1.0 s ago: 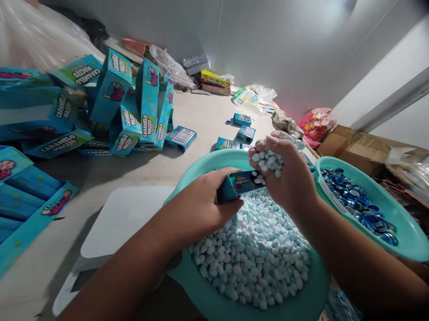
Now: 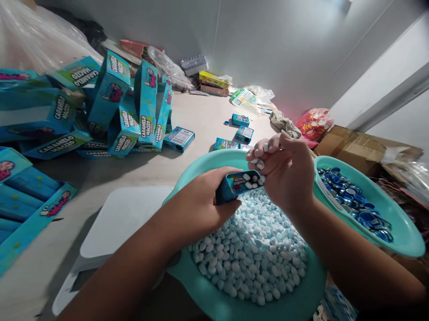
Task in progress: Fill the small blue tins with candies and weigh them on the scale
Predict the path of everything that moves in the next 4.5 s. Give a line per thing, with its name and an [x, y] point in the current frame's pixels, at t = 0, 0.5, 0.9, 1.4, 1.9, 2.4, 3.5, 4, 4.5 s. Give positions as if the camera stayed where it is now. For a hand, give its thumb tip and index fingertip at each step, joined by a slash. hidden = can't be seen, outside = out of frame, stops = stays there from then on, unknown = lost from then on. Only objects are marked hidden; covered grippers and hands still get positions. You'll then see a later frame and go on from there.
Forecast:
handful of pale blue candies: hidden hidden hidden hidden hidden hidden [285, 175] [263, 165] [262, 164]
left hand: [240, 199]/[244, 171] [240, 196]/[254, 183] [237, 192]/[239, 174] [239, 192]/[234, 165] [239, 192]/[233, 168] [240, 192]/[232, 168] [237, 194]/[236, 171] [241, 196]/[240, 172] [240, 195]/[240, 171]
right hand: [282, 131]/[277, 154] [271, 140]/[260, 166] [283, 143]/[248, 164] [272, 170]/[240, 151] [256, 178]/[251, 184] [249, 164]/[239, 164] [264, 160]/[266, 165] [260, 140]/[262, 146] [270, 139]/[261, 152]

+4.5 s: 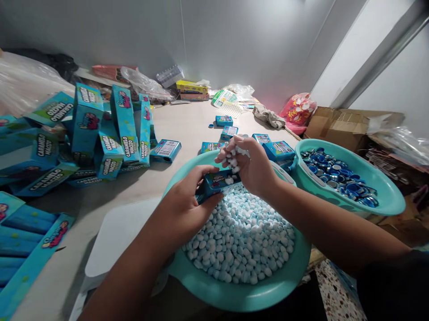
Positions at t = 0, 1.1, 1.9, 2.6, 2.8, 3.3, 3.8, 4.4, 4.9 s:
small blue candy tin: [220, 184] [212, 182] [215, 180] [89, 197] [104, 203] [106, 226] stops
left hand: [222, 192]/[218, 170] [219, 188]/[214, 169] [220, 190]/[213, 170] [66, 188]/[47, 135] [96, 202]/[78, 161] outside/[43, 177] outside/[18, 180] outside/[43, 186] [13, 193]/[79, 184]
right hand: [233, 137]/[231, 150] [225, 184]/[223, 183] [233, 184]/[233, 182] [220, 172]/[224, 182] [214, 188]/[215, 187] [225, 214]/[220, 200] [225, 197]/[227, 188] [205, 190]/[211, 181] [91, 211]/[107, 197]

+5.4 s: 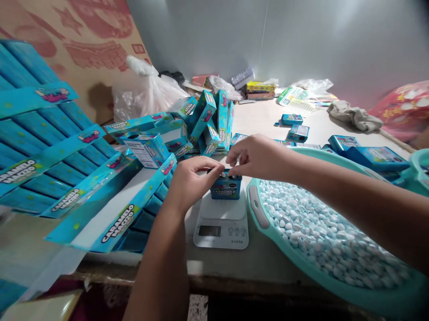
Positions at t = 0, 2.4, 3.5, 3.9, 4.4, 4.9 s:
small blue candy tin: [227, 185] [227, 185] [251, 173] [226, 171] [223, 184] [223, 184]
left hand: [227, 166]/[224, 172] [218, 161]/[216, 153] [238, 181]/[259, 174] [229, 182]/[221, 163] [203, 162]/[195, 164] [190, 152]/[188, 160]
right hand: [230, 172]/[227, 167] [273, 182]/[267, 186] [258, 157]/[270, 176] [273, 188]/[264, 183] [281, 197]/[273, 196] [287, 180]/[282, 183]

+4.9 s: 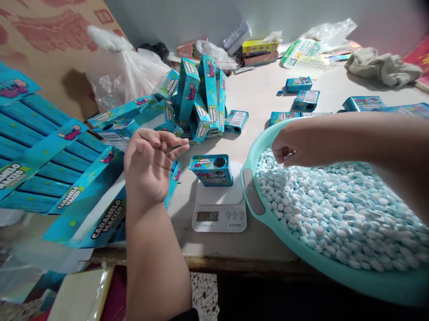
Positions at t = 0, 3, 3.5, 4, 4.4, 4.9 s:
small blue candy tin: [212, 170] [212, 170] [212, 170] [215, 164] outside [62, 151]
left hand: [147, 139]/[160, 148] [183, 141]/[196, 147] [144, 133]/[162, 137] [236, 163]/[225, 155] [26, 93]/outside [64, 112]/[29, 117]

